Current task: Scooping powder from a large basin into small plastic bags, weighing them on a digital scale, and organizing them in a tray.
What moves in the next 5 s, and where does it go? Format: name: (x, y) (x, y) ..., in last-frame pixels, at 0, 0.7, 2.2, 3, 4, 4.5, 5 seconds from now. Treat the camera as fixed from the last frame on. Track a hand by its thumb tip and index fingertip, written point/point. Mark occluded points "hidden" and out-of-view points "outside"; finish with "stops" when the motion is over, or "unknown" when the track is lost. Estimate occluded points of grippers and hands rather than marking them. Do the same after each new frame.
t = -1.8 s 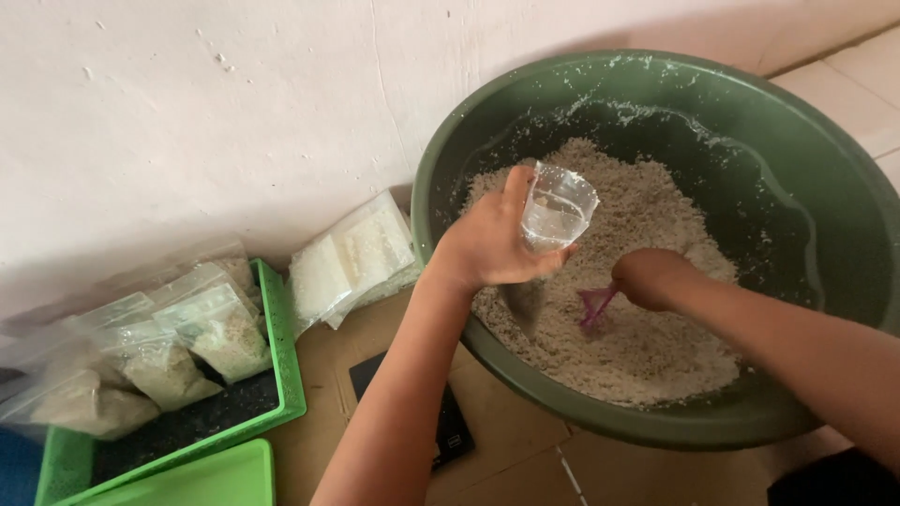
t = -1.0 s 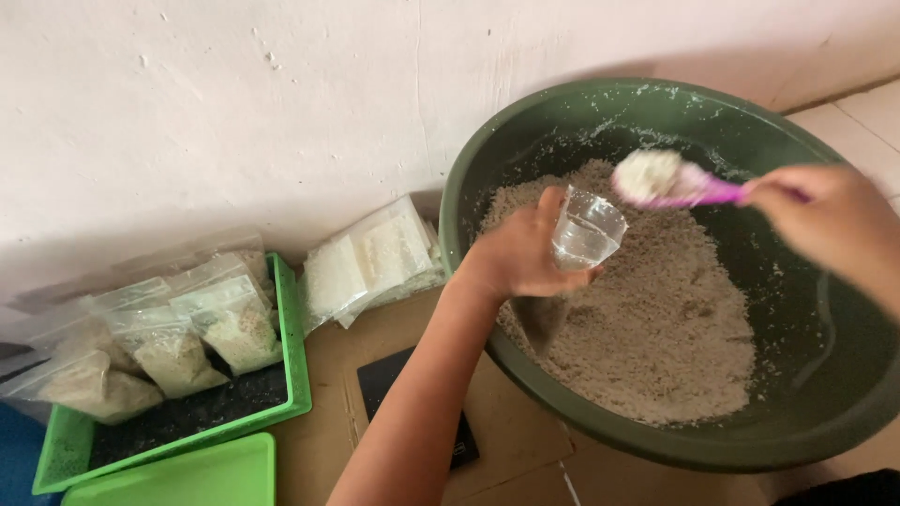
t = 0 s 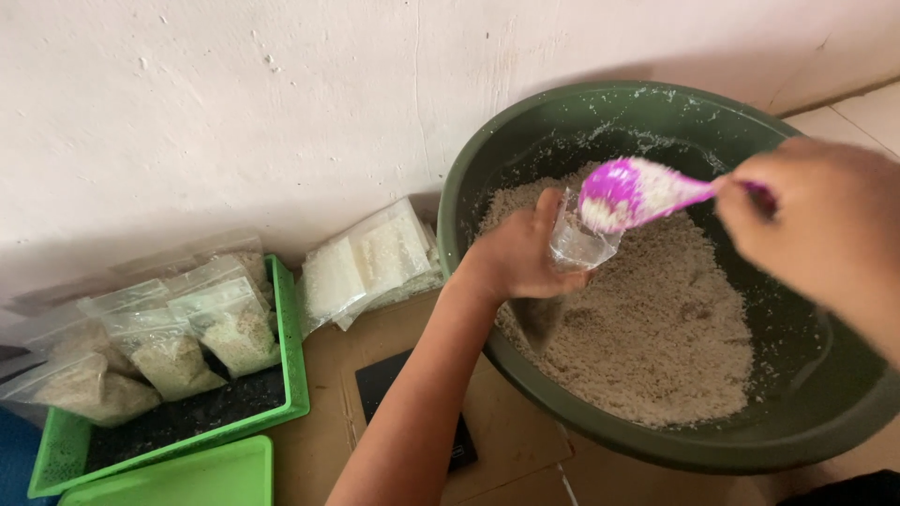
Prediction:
purple plastic spoon: (664, 193) (666, 192) (692, 200) (644, 329) (726, 186) (680, 179) (684, 260)
left hand: (583, 282)/(556, 200) (575, 282)/(555, 200) (574, 271)/(549, 194) (572, 259)/(545, 193) (579, 272)/(556, 193) (575, 268)/(550, 193) (572, 265)/(545, 185)
right hand: (742, 181)/(741, 193) (730, 201)/(729, 187) (767, 190)/(775, 184) (684, 316)/(679, 317) (793, 197)/(780, 200) (746, 181)/(743, 173) (736, 258)/(726, 254)

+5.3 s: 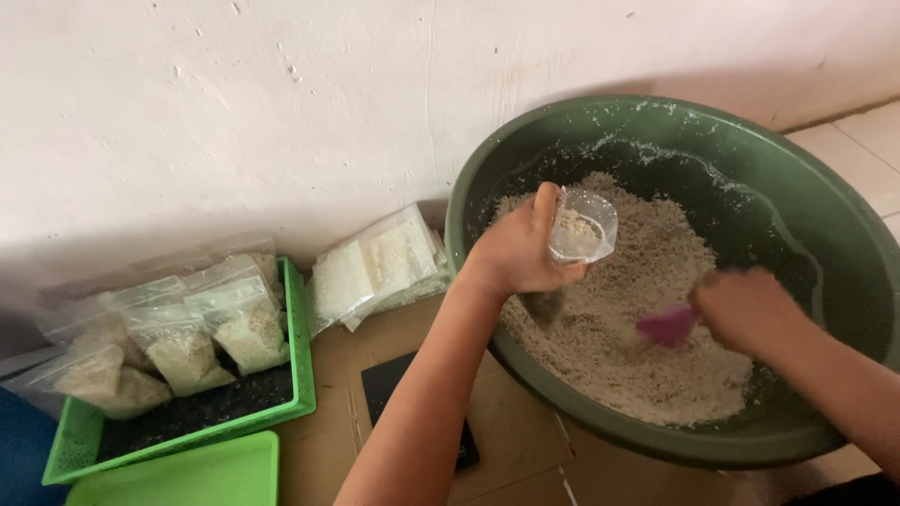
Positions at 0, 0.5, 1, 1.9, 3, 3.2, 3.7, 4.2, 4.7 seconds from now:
purple plastic spoon: (675, 323) (681, 348) (681, 348) (681, 348) (681, 348) (681, 348) (657, 341) (655, 342) (666, 336)
small clear plastic bag: (568, 256) (574, 257) (589, 263) (611, 277) (589, 239) (587, 240) (584, 261) stops
left hand: (577, 268)/(553, 194) (579, 272)/(559, 200) (582, 284)/(560, 212) (577, 272)/(565, 254) (600, 269)/(578, 201) (585, 271)/(577, 204) (567, 290)/(575, 229) (587, 293)/(586, 232) (571, 291)/(582, 223)
right hand: (721, 313)/(708, 310) (654, 270)/(653, 245) (636, 264)/(630, 267) (647, 273)/(648, 279) (630, 228)/(621, 221) (705, 184)/(688, 166) (691, 330)/(688, 325) (685, 330)/(684, 333) (698, 325)/(701, 345)

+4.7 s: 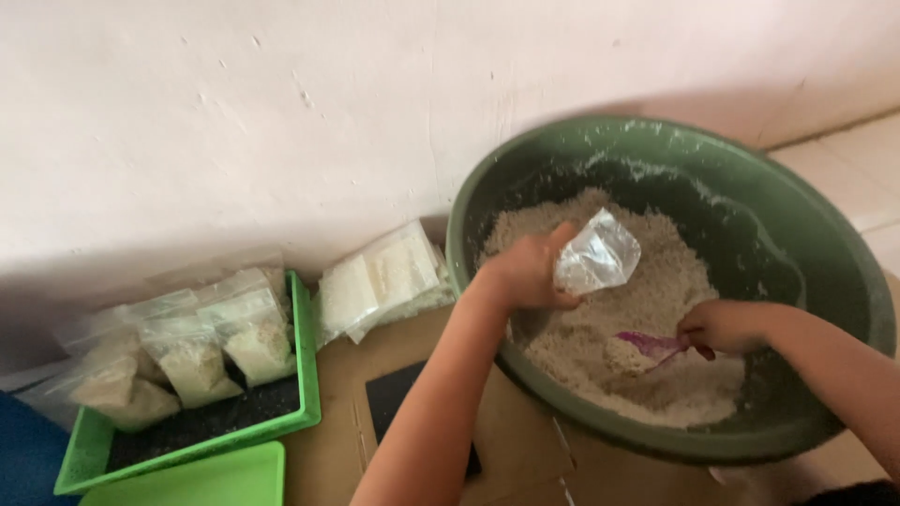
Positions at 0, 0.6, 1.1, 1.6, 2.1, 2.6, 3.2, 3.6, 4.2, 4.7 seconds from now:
purple plastic spoon: (661, 346) (686, 212) (647, 223) (630, 224) (675, 167) (676, 259) (689, 219) (685, 242) (659, 372) (691, 369)
small clear plastic bag: (582, 270) (580, 271) (577, 269) (570, 267) (573, 257) stops
left hand: (566, 301)/(575, 237) (579, 308)/(564, 250) (580, 301)/(561, 245) (581, 293)/(555, 239) (578, 283)/(558, 224) (574, 290)/(560, 228) (577, 278)/(545, 223) (579, 276)/(545, 223) (578, 282)/(546, 235) (583, 281)/(549, 227)
right hand: (692, 334)/(696, 354) (764, 216)/(747, 220) (712, 227)/(726, 259) (714, 245)/(705, 237) (748, 186)/(741, 190) (727, 263)/(716, 265) (739, 231)/(723, 213) (732, 254)/(720, 236) (657, 371)/(665, 362) (611, 260)/(609, 239)

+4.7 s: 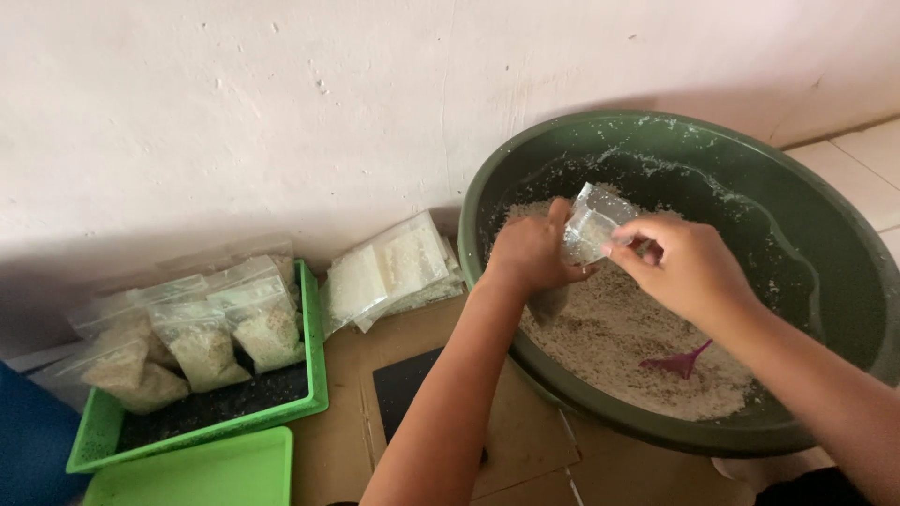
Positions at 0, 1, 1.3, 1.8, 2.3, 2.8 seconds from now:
small clear plastic bag: (584, 246) (637, 251) (646, 259) (701, 291) (840, 287) (747, 312)
left hand: (591, 272)/(558, 217) (555, 260)/(554, 257) (548, 272)/(563, 249) (591, 324)/(584, 289) (615, 397)/(600, 307) outside/(358, 417)
right hand: (621, 250)/(619, 229) (693, 228)/(680, 228) (700, 222)/(686, 228) (777, 252)/(751, 256) outside outside

